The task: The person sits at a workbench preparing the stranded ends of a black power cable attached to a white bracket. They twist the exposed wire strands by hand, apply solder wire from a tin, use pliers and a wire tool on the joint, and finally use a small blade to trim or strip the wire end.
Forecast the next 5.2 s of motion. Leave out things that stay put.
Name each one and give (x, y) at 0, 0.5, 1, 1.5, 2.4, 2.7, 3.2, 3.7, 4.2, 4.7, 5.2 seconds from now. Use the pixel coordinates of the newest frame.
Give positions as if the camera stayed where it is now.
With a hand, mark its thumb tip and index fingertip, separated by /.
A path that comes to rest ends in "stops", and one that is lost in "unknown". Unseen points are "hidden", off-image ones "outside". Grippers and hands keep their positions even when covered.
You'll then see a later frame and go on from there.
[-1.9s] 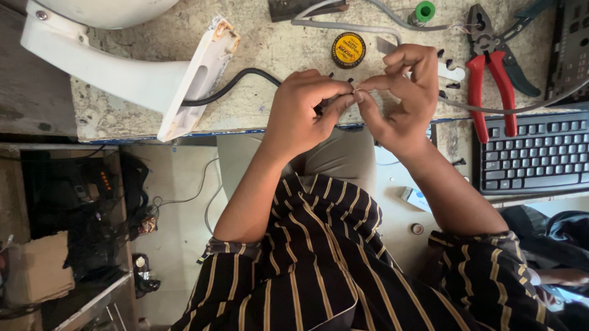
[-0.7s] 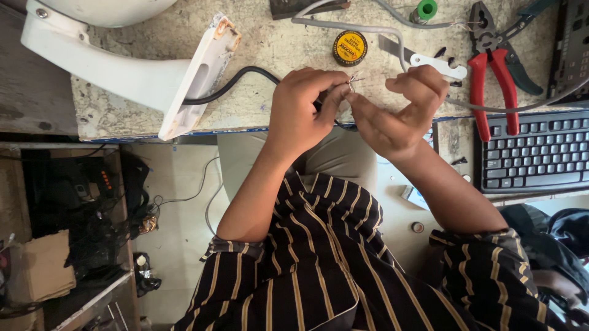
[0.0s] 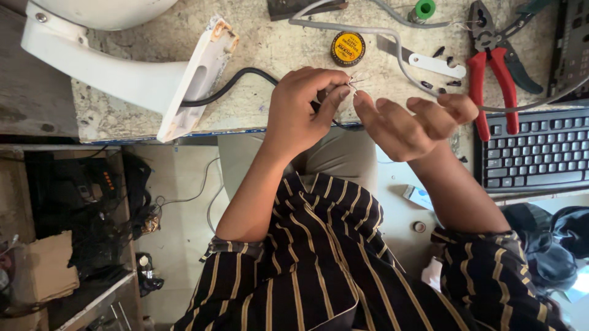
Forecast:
black cable with exposed wires: (265, 74) (261, 92) (260, 89) (261, 100) (256, 117) (253, 133) (263, 149) (268, 164) (269, 163) (257, 143) (242, 143)
left hand: (349, 95)/(348, 85) (349, 110)/(348, 100) (357, 112)/(355, 101) (358, 121)/(356, 112) (344, 131)/(340, 123) (343, 160)/(341, 149) (356, 178)/(353, 172) (364, 194)/(360, 191) (362, 192)/(359, 187) (349, 175)/(345, 169) (327, 167)/(324, 161)
right hand: (368, 112)/(358, 114) (356, 122)/(364, 120) (360, 106)/(370, 101) (368, 116)/(372, 110) (387, 119)/(395, 128) (377, 133)/(373, 129) (383, 174)/(378, 154) (371, 189)/(374, 174) (375, 181)/(376, 174) (363, 161)/(363, 157) (342, 163)/(343, 156)

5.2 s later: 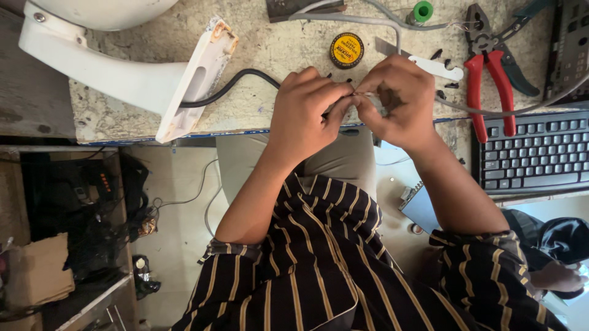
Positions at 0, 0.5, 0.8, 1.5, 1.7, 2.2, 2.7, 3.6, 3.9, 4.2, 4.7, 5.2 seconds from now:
black cable with exposed wires: (266, 76) (274, 76) (275, 72) (244, 48) (246, 49) (249, 51) (252, 53) (256, 57) (256, 57) (257, 58) (258, 54) (261, 54)
right hand: (364, 99)/(366, 90) (368, 95)/(370, 92) (375, 96)/(376, 92) (365, 92)/(362, 85) stops

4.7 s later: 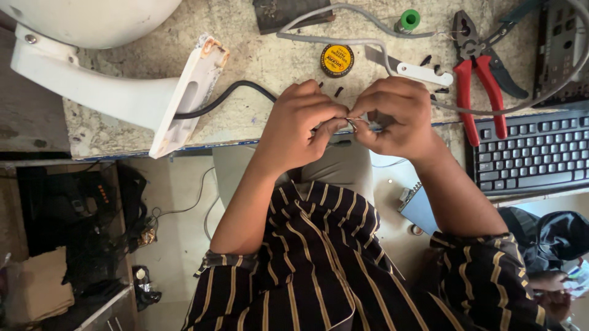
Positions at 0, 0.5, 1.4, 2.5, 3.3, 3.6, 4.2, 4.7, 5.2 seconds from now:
black cable with exposed wires: (260, 88) (263, 87) (275, 94) (274, 91) (257, 81) (261, 87) (255, 85) (259, 85) (266, 88)
left hand: (344, 124)/(343, 118) (341, 121)/(341, 115) (339, 114)/(337, 109) (340, 111)/(343, 106) (337, 94)/(333, 87) (346, 104)/(348, 99) (343, 87)/(346, 83) (348, 89)/(350, 87) (354, 93)/(353, 87)
right hand: (357, 119)/(357, 111) (360, 115)/(359, 110) (361, 108)/(364, 93) (357, 109)/(359, 104) (367, 109)/(377, 114) (378, 95)/(381, 100) (409, 64)/(407, 64) (361, 86)/(364, 87) (366, 87)/(369, 88)

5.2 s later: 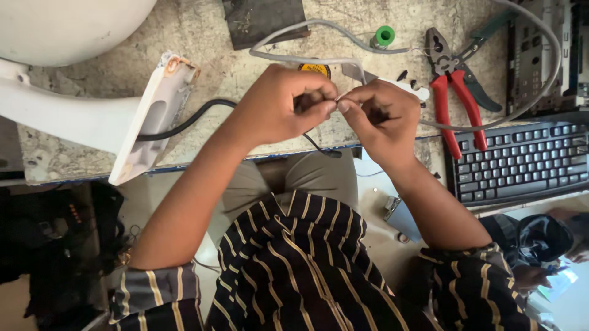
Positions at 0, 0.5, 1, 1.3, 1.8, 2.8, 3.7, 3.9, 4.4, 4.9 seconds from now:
small knife with white and red handle: (391, 82) (391, 82) (391, 82) (391, 82) (377, 74) (376, 103) (357, 109) (357, 110) (360, 113) (360, 114)
left hand: (330, 109)/(329, 103) (325, 101)/(328, 97) (331, 113)/(330, 112) (327, 116)/(324, 115) (329, 113)/(322, 112) (334, 115)/(327, 111) (326, 114)/(323, 114) (328, 116)/(325, 113) (327, 116)/(324, 114) (325, 111)/(318, 112)
right hand: (344, 102)/(347, 104) (350, 106)/(351, 108) (352, 106)/(351, 107) (418, 63)/(414, 65) (395, 79)/(384, 76) (372, 103)/(365, 87) (339, 112)/(344, 111) stops

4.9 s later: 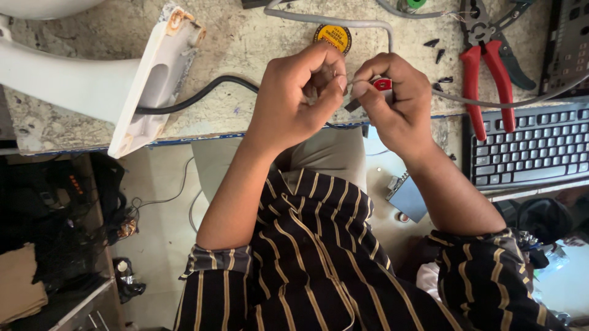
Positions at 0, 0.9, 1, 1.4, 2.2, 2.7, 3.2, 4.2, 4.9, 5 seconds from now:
small knife with white and red handle: (381, 88) (384, 86) (384, 86) (382, 86) (386, 84) (390, 106) (446, 56) (375, 80) (363, 85) (363, 86)
left hand: (343, 83)/(336, 83) (339, 81)/(333, 75) (339, 82)/(336, 67) (334, 91)/(342, 78) (342, 88)/(343, 81) (342, 87)/(340, 80) (342, 88)/(342, 81) (349, 88)/(346, 83) (347, 91)/(348, 87) (349, 91)/(348, 88)
right hand: (360, 85)/(363, 83) (357, 85)/(358, 82) (359, 85)/(359, 81) (355, 85)/(357, 84) (360, 81)/(364, 82) (361, 109)/(378, 96) (443, 49)/(440, 61) (379, 66)/(369, 80) (371, 81)/(365, 87) (370, 82)/(363, 88)

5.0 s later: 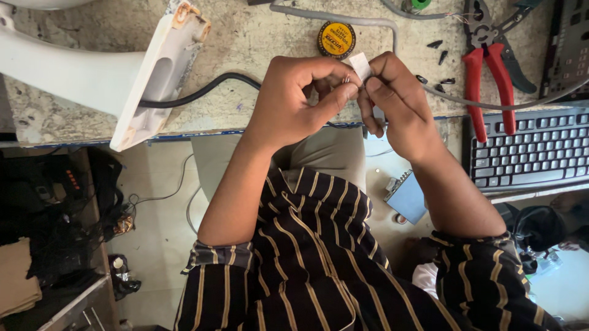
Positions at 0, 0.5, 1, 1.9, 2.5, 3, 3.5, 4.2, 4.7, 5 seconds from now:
small knife with white and red handle: (367, 85) (363, 85) (360, 84) (357, 81) (364, 83) (366, 92) (363, 88) (354, 82) (362, 79) (363, 82)
right hand: (375, 82)/(367, 88) (371, 86)/(365, 91) (367, 91)/(365, 95) (363, 86)/(360, 96) (375, 73)/(358, 104) (374, 85)/(357, 98) (370, 89)/(357, 95) (362, 88)/(355, 101) (369, 86)/(355, 104) (375, 86)/(361, 102)

